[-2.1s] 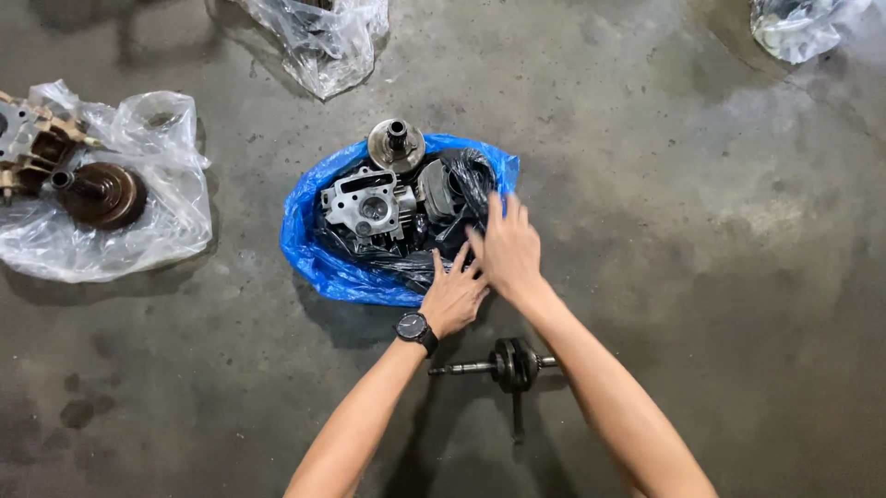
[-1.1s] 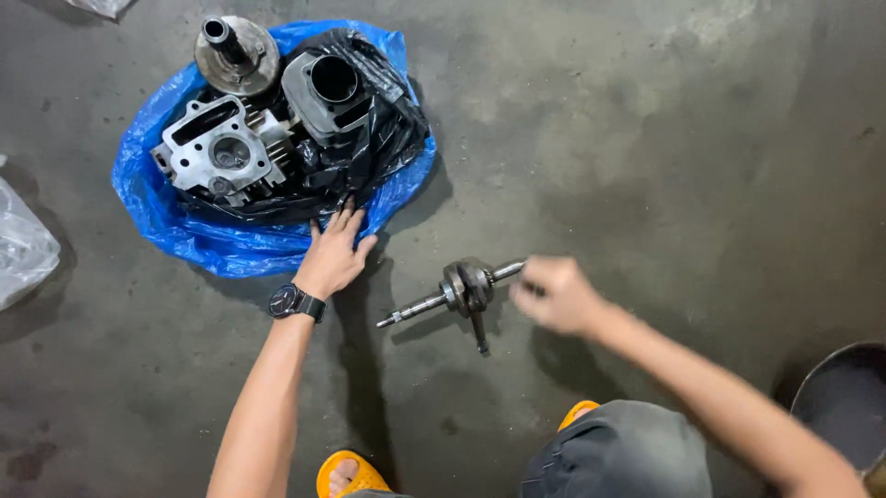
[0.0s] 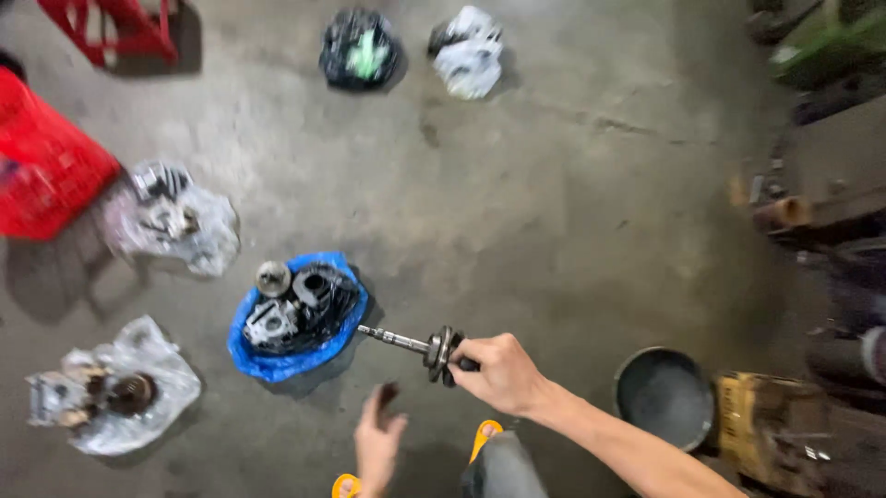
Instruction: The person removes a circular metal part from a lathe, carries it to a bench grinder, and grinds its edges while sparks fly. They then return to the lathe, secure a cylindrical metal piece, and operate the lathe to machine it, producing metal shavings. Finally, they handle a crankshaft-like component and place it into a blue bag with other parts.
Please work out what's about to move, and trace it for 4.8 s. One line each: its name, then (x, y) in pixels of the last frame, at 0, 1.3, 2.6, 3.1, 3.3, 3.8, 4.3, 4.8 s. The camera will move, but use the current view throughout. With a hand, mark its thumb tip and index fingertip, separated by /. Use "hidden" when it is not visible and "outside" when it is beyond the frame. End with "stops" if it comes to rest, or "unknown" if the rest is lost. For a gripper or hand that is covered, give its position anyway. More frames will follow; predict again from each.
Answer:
steel crankshaft with connecting rod: (444, 356) outside outside outside outside outside outside outside
left hand: (402, 414)/(385, 383) outside outside outside outside outside outside outside
right hand: (457, 370)/(457, 361) outside outside outside outside outside outside outside

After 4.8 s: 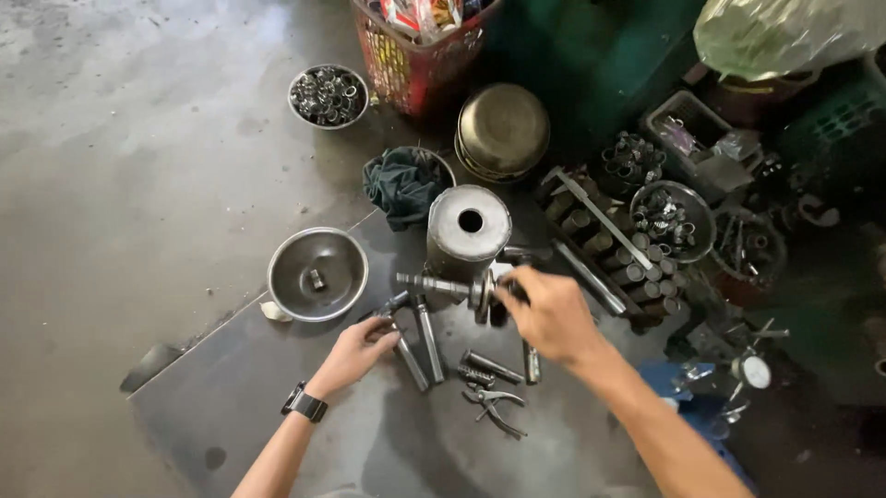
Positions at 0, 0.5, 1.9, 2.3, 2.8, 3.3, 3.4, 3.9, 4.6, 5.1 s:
steel crankshaft with connecting rod: (490, 295) (466, 206) (512, 205) (512, 205) (512, 205) hidden hidden hidden hidden hidden
left hand: (396, 341)/(392, 326) (373, 330)/(372, 323) unknown
right hand: (497, 292)/(505, 274) (483, 209)/(493, 198) unknown

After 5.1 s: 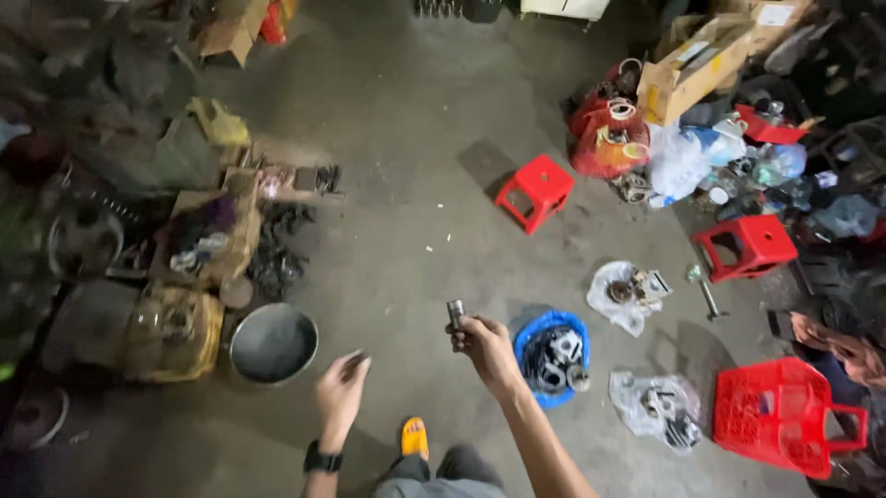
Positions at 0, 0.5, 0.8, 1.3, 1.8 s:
short steel cylindrical pin: (457, 320) (493, 80) (444, 5) outside outside
small dark metal ring: (356, 362) (457, 95) (398, 47) outside outside
left hand: (366, 361)/(361, 353) (459, 92)/(460, 92) (402, 42)/(403, 45) outside outside
right hand: (466, 318)/(458, 321) (498, 80)/(491, 85) (451, 2)/(446, 9) outside outside

